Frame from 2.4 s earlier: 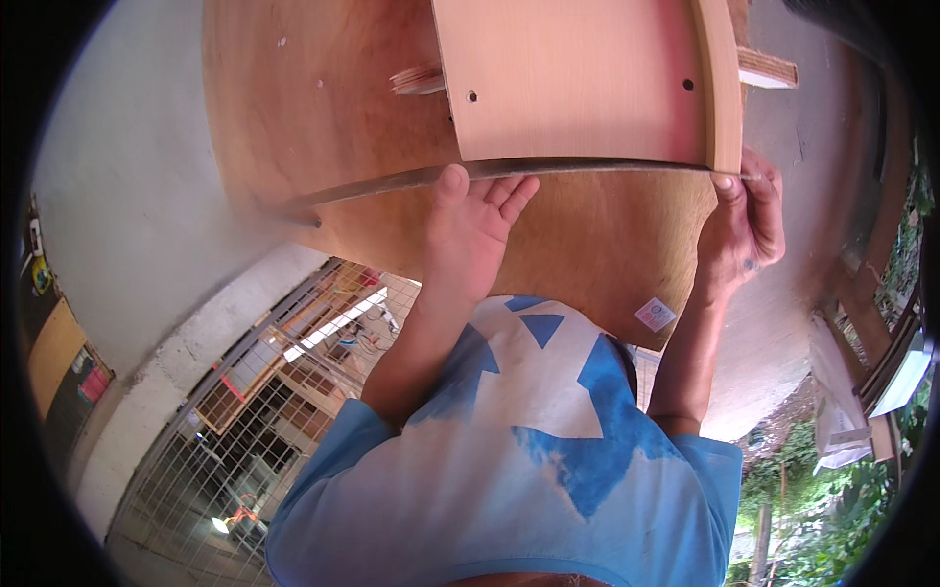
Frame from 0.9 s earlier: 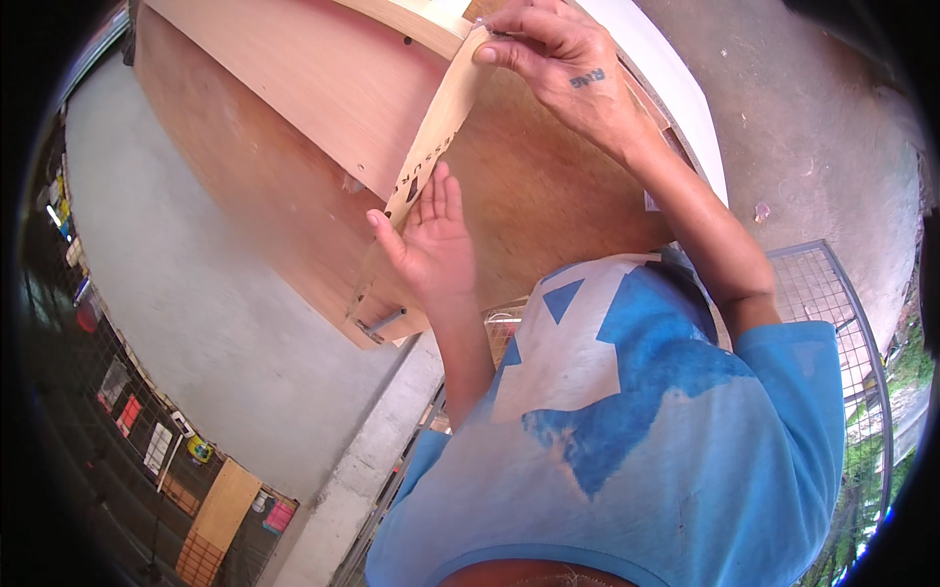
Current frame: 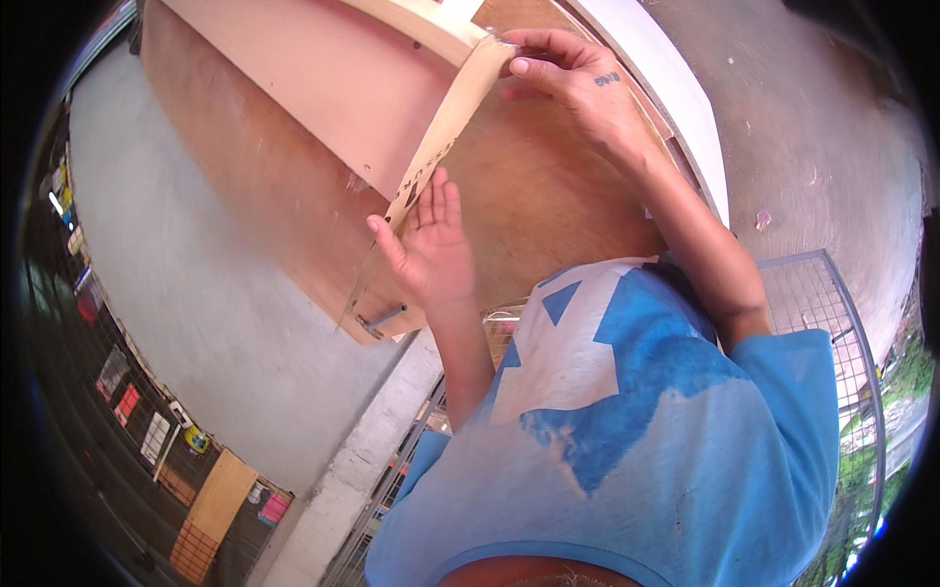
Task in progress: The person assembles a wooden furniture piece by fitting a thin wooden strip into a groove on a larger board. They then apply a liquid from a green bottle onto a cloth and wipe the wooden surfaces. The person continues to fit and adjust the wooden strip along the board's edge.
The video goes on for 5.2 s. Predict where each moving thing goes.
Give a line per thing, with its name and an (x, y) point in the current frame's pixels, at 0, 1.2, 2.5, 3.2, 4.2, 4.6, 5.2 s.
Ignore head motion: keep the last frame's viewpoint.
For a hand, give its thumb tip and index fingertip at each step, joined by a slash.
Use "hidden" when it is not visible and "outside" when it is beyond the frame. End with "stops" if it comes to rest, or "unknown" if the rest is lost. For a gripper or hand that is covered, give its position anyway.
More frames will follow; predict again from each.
thin wood-grain laminate strip with black lettering: (413, 182) (415, 183) (413, 184) (418, 175) (421, 201) stops
left hand: (364, 221)/(419, 181) (362, 221)/(418, 179) (363, 222)/(418, 181) (363, 228)/(415, 189) (371, 264)/(396, 221) (388, 289)/(406, 234) (378, 280)/(403, 225)
right hand: (516, 61)/(503, 41) (512, 61)/(508, 38) (515, 13)/(495, 2) (514, 65)/(502, 50) (529, 95)/(516, 57) (525, 97)/(521, 63) (525, 73)/(522, 68)

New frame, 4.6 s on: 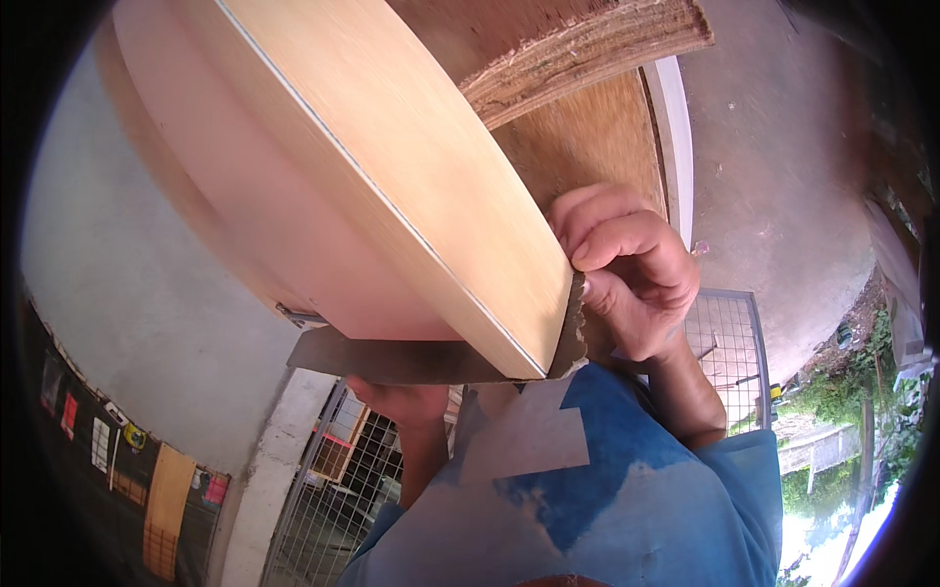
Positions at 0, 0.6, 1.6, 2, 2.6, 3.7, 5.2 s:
thin wood-grain laminate strip with black lettering: (394, 361) (388, 350) (379, 325) (393, 279) (384, 235) (352, 252) (357, 291)
left hand: (339, 387)/(352, 317) (322, 361)/(345, 292) (351, 360)/(382, 263) (384, 320)/(390, 276) (389, 258)/(387, 229) (376, 270)/(362, 251) (370, 307)/(337, 279)
right hand: (556, 278)/(579, 255) (575, 266)/(577, 264) (645, 248)/(672, 205) (646, 182)/(654, 165) (630, 154)/(623, 135) (636, 182)/(639, 128) (610, 180)/(608, 151)

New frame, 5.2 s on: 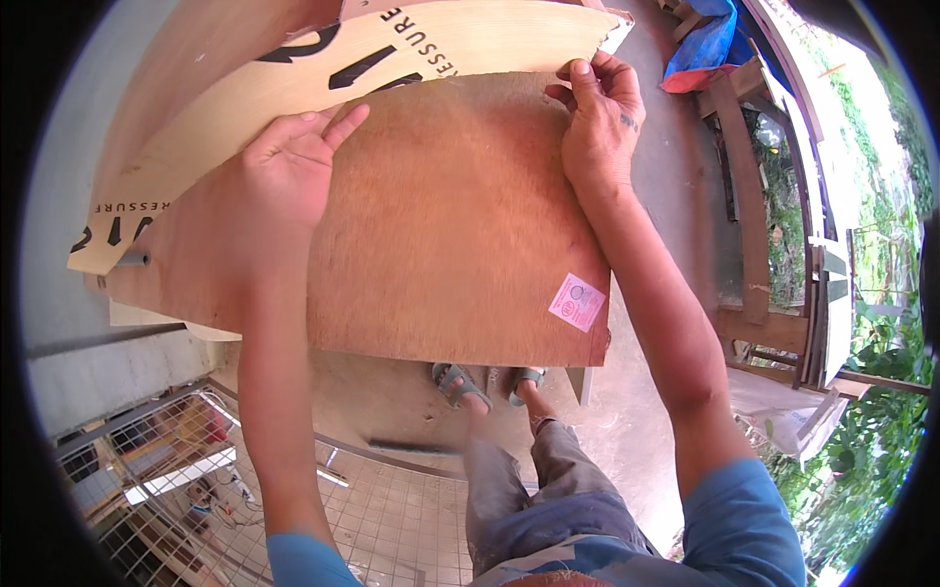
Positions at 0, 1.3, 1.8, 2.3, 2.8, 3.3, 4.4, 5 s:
thin wood-grain laminate strip with black lettering: (331, 70) (316, 49) (335, 48) (334, 47) (337, 51) (345, 52) (390, 34) (410, 0)
left hand: (302, 109)/(317, 64) (305, 87)/(309, 56) (302, 86)/(299, 55) (301, 84)/(294, 57) (303, 83)/(302, 65) (292, 91)/(296, 75) (521, 56)/(563, 8) (535, 63)/(563, 3)
right hand: (580, 60)/(579, 55) (587, 57)/(581, 54) (582, 59)/(576, 54) (580, 61)/(573, 56) (573, 62)/(571, 50) (546, 66)/(575, 36) (654, 295)/(667, 273) (615, 480)/(613, 472)

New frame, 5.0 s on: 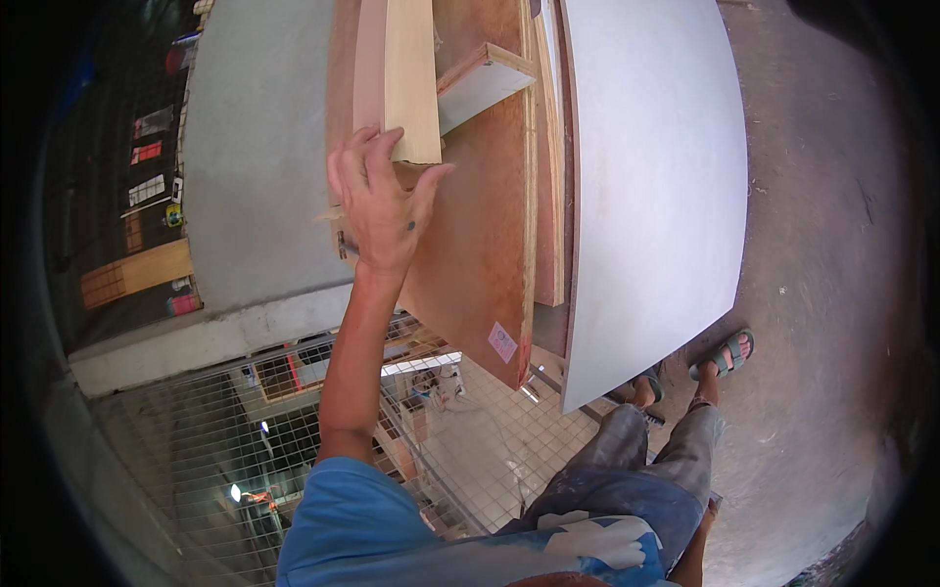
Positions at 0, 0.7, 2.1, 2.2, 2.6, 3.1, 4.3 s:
thin wood-grain laminate strip with black lettering: (341, 210) hidden (343, 221) (343, 221) (343, 221) (343, 221) (372, 184)
left hand: (443, 168)/(402, 134) (442, 163)/(445, 148) (454, 239)/(445, 224) (451, 244)/(448, 237) (457, 232)/(454, 221) (439, 151)/(432, 122) (507, 98)/(507, 83)
right hand: (703, 504)/(714, 495) (724, 504)/(731, 499) (638, 465)/(652, 460) (660, 462)/(674, 455) (671, 428)/(687, 418) (629, 463)/(634, 458) (636, 485)/(640, 480)

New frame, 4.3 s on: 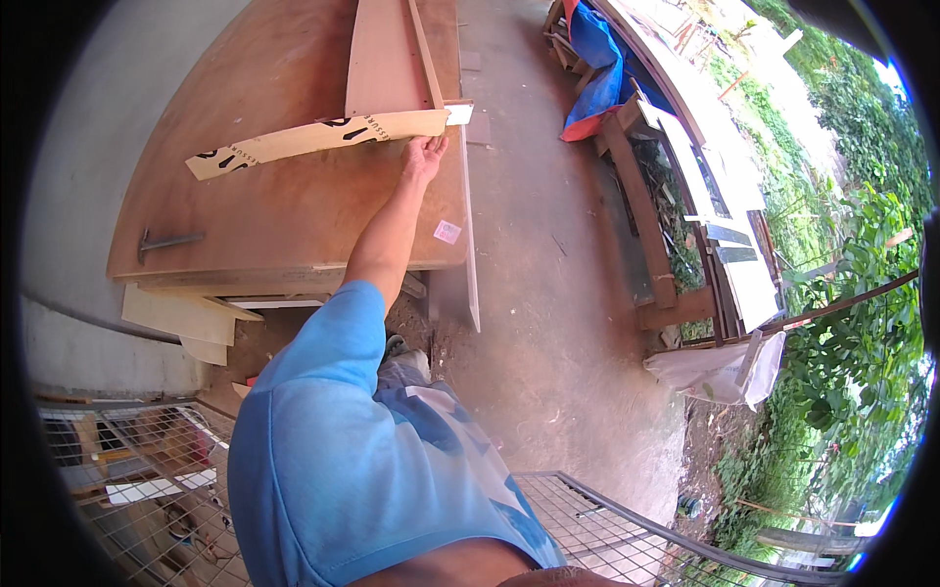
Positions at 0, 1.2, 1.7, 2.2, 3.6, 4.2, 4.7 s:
left hand: (429, 132)/(430, 126) (364, 135)/(363, 131) (392, 149)/(401, 149) (432, 138)/(439, 146) (425, 121)/(414, 107) (454, 147)/(415, 136) (421, 124)/(396, 130)
right hand: (498, 466)/(497, 464) (497, 472)/(497, 467) (496, 459)/(496, 455) (493, 385)/(497, 383) (561, 401)/(562, 397) (582, 410)/(579, 407) (586, 351)/(586, 348)

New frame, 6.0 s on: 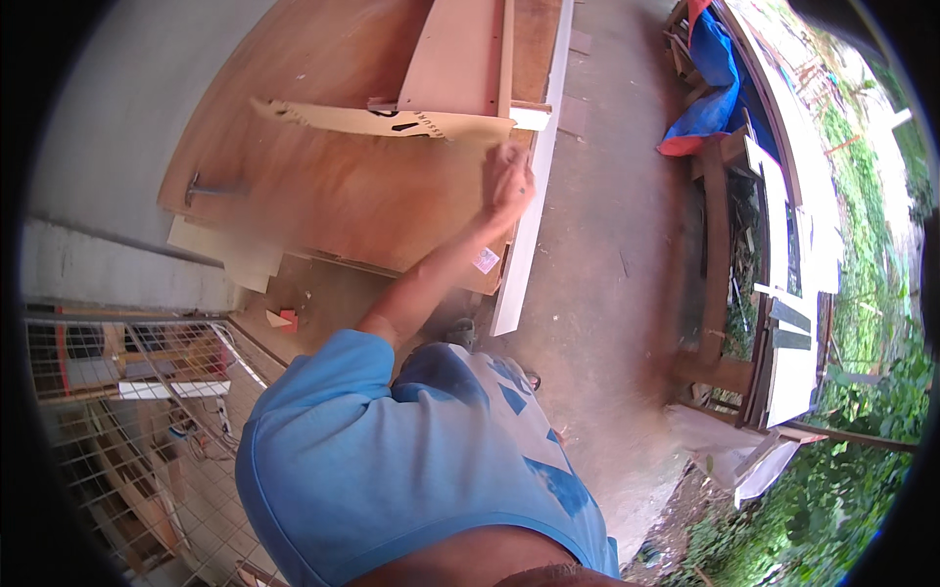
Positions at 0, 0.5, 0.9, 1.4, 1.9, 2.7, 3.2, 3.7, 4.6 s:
thin wood-grain laminate strip with black lettering: (385, 123) (387, 124) (384, 123) (385, 124) (383, 124) (379, 125) (360, 127) (349, 123) (372, 144)
left hand: (528, 167)/(524, 147) (513, 127)/(512, 117) (509, 123)/(513, 121) (498, 132)/(497, 128) (465, 158)/(467, 151) (466, 143)/(464, 146) (313, 158)/(306, 156) (277, 154)/(271, 152) (295, 147)/(291, 146)
right hand: (543, 432)/(544, 428) (527, 436)/(531, 433) (532, 436)/(537, 432) (533, 433)/(537, 429) (531, 424)/(533, 421) (559, 427)/(559, 421) (592, 386)/(593, 381) (583, 407)/(582, 403) (524, 400)/(530, 396)

